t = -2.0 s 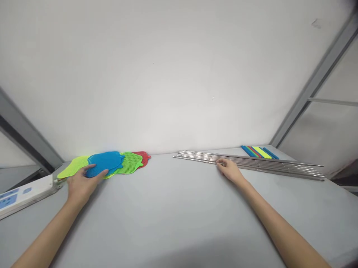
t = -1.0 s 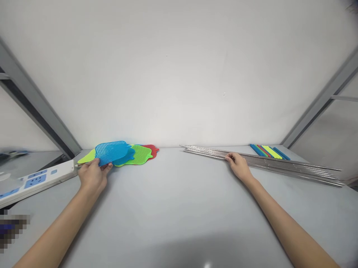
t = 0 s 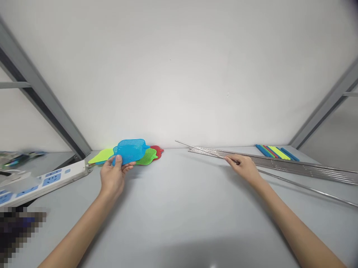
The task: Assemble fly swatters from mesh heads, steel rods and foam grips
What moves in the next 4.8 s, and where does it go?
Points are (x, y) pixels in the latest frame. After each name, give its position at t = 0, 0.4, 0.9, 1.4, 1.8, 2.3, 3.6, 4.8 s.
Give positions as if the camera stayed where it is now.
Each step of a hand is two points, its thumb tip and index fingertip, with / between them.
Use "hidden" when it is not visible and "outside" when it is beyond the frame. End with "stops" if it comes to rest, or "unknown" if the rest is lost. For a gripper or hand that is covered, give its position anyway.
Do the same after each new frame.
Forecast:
blue mesh swatter head: (131, 150) (138, 152) (161, 176) (169, 188) (169, 191) (171, 188) (151, 168) (154, 167)
telescopic steel rod: (266, 173) (258, 173) (267, 174) (279, 171) (280, 200) (279, 203) (261, 183) (252, 180)
left hand: (121, 157)/(120, 156) (130, 157)/(125, 153) (155, 168)/(157, 167) (162, 178)/(162, 175) (164, 176)/(164, 161) (176, 200)/(168, 173) (146, 161)/(145, 160) (143, 161)/(139, 166)
right hand: (227, 158)/(225, 161) (222, 161)/(220, 167) (233, 149)/(235, 160) (241, 137)/(233, 146) (229, 170)/(228, 181) (243, 183)/(243, 196) (226, 169)/(225, 176) (231, 173)/(233, 181)

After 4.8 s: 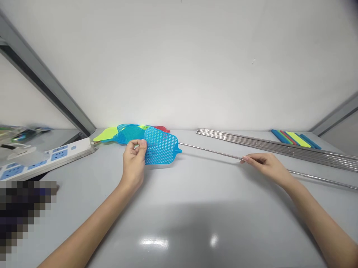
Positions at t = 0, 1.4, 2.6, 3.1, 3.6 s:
blue mesh swatter head: (160, 147) (154, 149) (153, 147) (151, 144) (147, 151)
left hand: (148, 141)/(144, 146) (141, 144)/(140, 148) (140, 141)/(139, 146) (140, 137)/(138, 136) (148, 144)/(143, 142)
right hand: (244, 158)/(244, 166) (246, 159)/(246, 166) (246, 160)/(246, 168) (245, 162)/(246, 170) (240, 164)/(241, 173)

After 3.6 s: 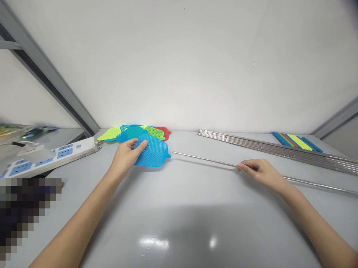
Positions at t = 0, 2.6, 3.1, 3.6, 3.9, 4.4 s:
blue mesh swatter head: (149, 151) (151, 165) stops
telescopic steel rod: (268, 173) (226, 190) (231, 194) (234, 200) (229, 197) (227, 200)
left hand: (150, 144)/(145, 142) (181, 185)/(174, 189) (172, 188)/(172, 195) (173, 192)/(171, 199) (177, 191)/(175, 199) (192, 200)/(192, 208)

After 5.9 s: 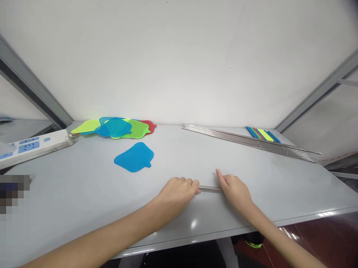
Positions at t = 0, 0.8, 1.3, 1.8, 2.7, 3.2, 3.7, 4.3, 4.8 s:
telescopic steel rod: (206, 188) (202, 182) (191, 174) (179, 152) (177, 155) (181, 158) (181, 159) stops
left hand: (195, 191)/(192, 193) (184, 176)/(182, 178) (183, 147)/(193, 151) (178, 121)/(183, 129) (175, 124)/(178, 133) (180, 130)/(182, 139) (179, 134)/(184, 143) (180, 127)/(186, 139) (180, 132)/(185, 146)
right hand: (217, 172)/(226, 192) (219, 184)/(225, 198) (200, 175)/(199, 190) (183, 153)/(180, 165) (185, 154)/(180, 170) (189, 153)/(183, 170) (188, 155)/(183, 170) stops

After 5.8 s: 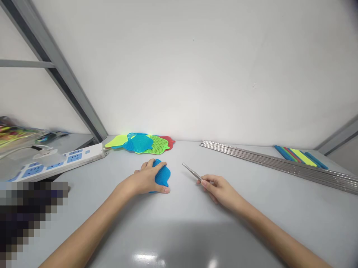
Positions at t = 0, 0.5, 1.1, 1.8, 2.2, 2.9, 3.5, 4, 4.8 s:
blue mesh swatter head: (157, 176) (157, 180) (161, 179) (165, 174) (168, 173) (170, 178) (171, 181) (170, 183) (174, 181)
telescopic steel rod: (206, 183) (202, 191) (203, 190) (214, 189) (217, 190) (223, 190) (226, 193) (223, 198) (223, 198)
left hand: (169, 191)/(167, 165) (172, 188)/(165, 169) (175, 187)/(166, 169) (166, 162)/(165, 157) (167, 161)/(166, 159) (172, 166)/(174, 172) (175, 169)/(175, 177) (177, 171)/(173, 181) (176, 177)/(172, 186)
right hand: (203, 180)/(198, 186) (202, 193)/(192, 192) (203, 191)/(193, 188) (203, 192)/(194, 188) (205, 189)/(194, 186) (207, 188)/(204, 193) (206, 192)/(206, 199) (203, 195)/(205, 206) (203, 194)/(205, 206)

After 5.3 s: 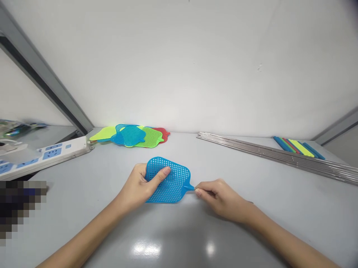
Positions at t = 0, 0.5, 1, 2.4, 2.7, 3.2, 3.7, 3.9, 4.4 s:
blue mesh swatter head: (167, 181) (166, 180) (153, 168) (222, 198) (220, 201) (205, 230) (203, 232) (203, 236) (202, 237)
telescopic steel rod: (221, 196) (221, 196) (213, 170) (257, 136) (249, 139) (231, 169) (230, 172) (230, 176) (230, 178)
left hand: (172, 171)/(164, 184) (170, 170)/(167, 182) (152, 150)/(160, 150) (217, 194)/(200, 202) (218, 196)/(204, 204) (217, 206)/(203, 214) (217, 206)/(202, 211) (217, 206)/(201, 212) (217, 207)/(198, 211)
right hand: (198, 191)/(200, 204) (200, 191)/(201, 204) (228, 174)/(223, 174) unknown

